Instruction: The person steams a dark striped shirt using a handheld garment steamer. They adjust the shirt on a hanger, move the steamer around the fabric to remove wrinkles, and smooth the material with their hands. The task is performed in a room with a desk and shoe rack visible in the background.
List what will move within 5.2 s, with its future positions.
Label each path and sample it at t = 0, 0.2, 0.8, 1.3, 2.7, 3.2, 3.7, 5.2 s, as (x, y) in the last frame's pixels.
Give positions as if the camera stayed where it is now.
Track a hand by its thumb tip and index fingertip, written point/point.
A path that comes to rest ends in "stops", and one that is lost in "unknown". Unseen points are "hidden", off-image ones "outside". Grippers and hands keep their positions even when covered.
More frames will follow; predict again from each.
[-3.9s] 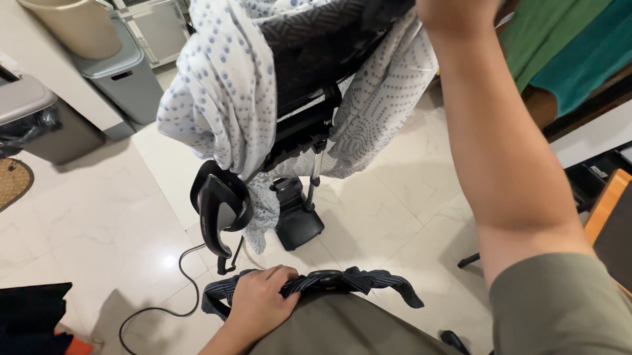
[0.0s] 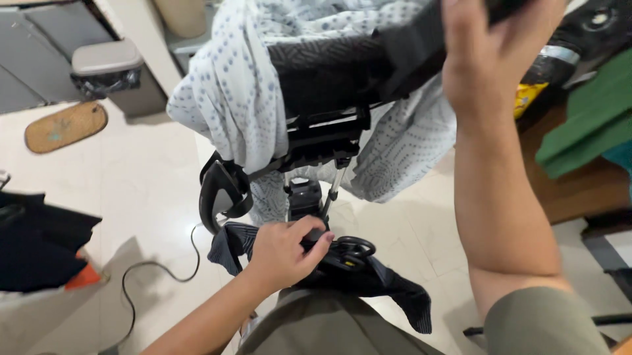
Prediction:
dark striped shirt on a hanger: (341, 268) (339, 272) (334, 266) (329, 283) (285, 333) (283, 305) (288, 286) (263, 295)
black plastic steamer attachment: (425, 41) (498, 47) (435, 148) (434, 170) hidden (404, 125) (370, 202) (446, 71)
left hand: (330, 238)/(319, 234) (349, 225)/(343, 210) (353, 167)/(365, 180) (344, 160)/(364, 196) (263, 351)/(277, 326) (257, 319)/(266, 297) (303, 246)/(310, 196) (271, 288)/(280, 252)
right hand: outside outside (486, 161)/(490, 139) (433, 193)/(469, 152) unknown

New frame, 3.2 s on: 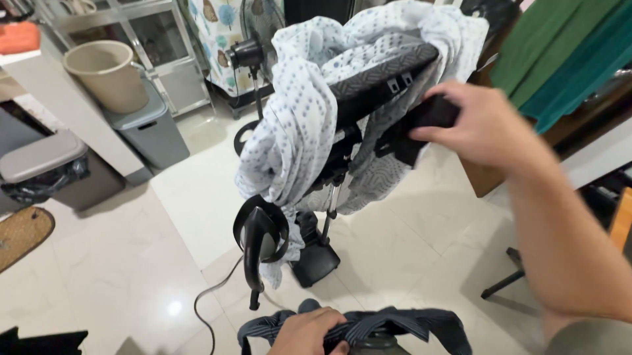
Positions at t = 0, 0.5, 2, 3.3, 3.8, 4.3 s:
dark striped shirt on a hanger: (360, 324) (392, 288) (349, 317) (352, 306) (371, 283) (429, 200)
black plastic steamer attachment: (417, 126) (443, 187) (437, 78) (404, 67) hidden hidden
left hand: (344, 347)/(340, 325) (391, 248)/(371, 207) (354, 308)/(345, 273) (354, 301)/(347, 283) (379, 225)/(364, 205) (386, 117)/(351, 103)
right hand: (418, 139)/(428, 107) (493, 204)/(469, 161) (475, 62)/(502, 38) (438, 39)/(476, 16) unknown

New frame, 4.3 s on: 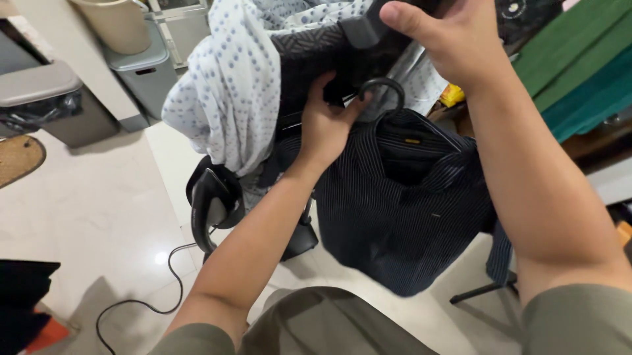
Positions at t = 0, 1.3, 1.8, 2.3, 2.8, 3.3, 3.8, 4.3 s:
dark striped shirt on a hanger: (395, 197) (377, 191) (379, 190) (401, 200) (395, 202) (363, 278) outside outside
black plastic steamer attachment: hidden (367, 31) (365, 33) (367, 35) (387, 24) (442, 113) (264, 235) outside
left hand: (365, 99)/(333, 77) (347, 87)/(314, 69) (366, 85)/(349, 95) (363, 81)/(358, 97) (370, 86)/(359, 98) (387, 306)/(368, 282) outside outside

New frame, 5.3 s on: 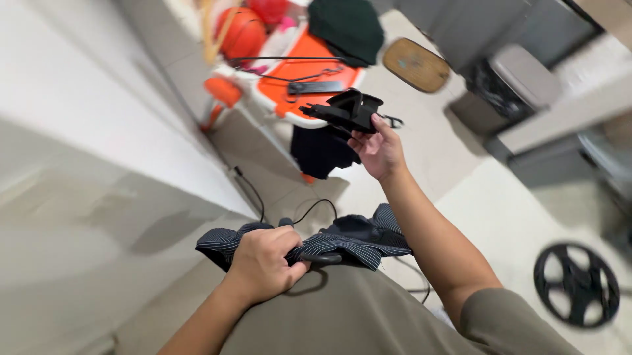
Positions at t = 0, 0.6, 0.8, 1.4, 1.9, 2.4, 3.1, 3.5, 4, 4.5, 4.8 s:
dark striped shirt on a hanger: (321, 245) (343, 338) outside outside outside outside outside outside outside outside outside
black plastic steamer attachment: (344, 111) (397, 326) outside outside outside outside outside outside outside outside outside
left hand: (303, 265)/(291, 254) (304, 351)/(313, 336) outside outside outside outside outside outside outside outside outside
right hand: (375, 117)/(366, 117) (412, 350)/(406, 327) outside outside outside outside outside outside outside outside outside

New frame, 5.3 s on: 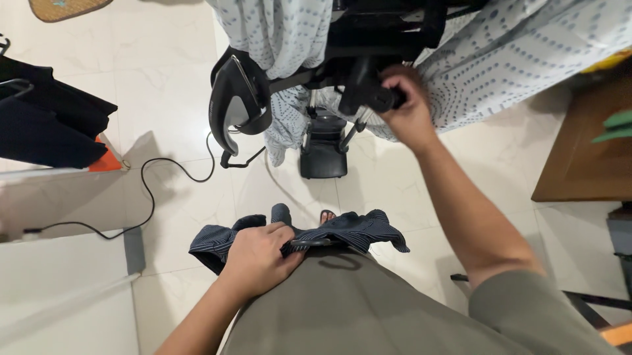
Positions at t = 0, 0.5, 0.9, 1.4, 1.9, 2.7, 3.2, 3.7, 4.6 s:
dark striped shirt on a hanger: (304, 235) (300, 239) (300, 240) (302, 244) (300, 242) (309, 248) (271, 250) (153, 263) (88, 131)
black plastic steamer attachment: (367, 91) (370, 95) (360, 113) (365, 71) (362, 67) (361, 71) hidden hidden hidden
left hand: (301, 253)/(290, 244) (297, 258)/(285, 250) (297, 261)/(285, 250) (298, 262)/(286, 254) (297, 266)/(287, 253) (305, 265)/(291, 254) (264, 263)/(249, 258) (142, 277)/(123, 276) (18, 114)/(1, 109)
right hand: (369, 104)/(384, 89) (375, 109)/(378, 76) (379, 128)/(355, 113) (383, 77)/(362, 50) (385, 76)/(366, 40) (360, 99)/(379, 38) (324, 183)/(328, 162) (252, 194)/(253, 197) (171, 116)/(159, 131)

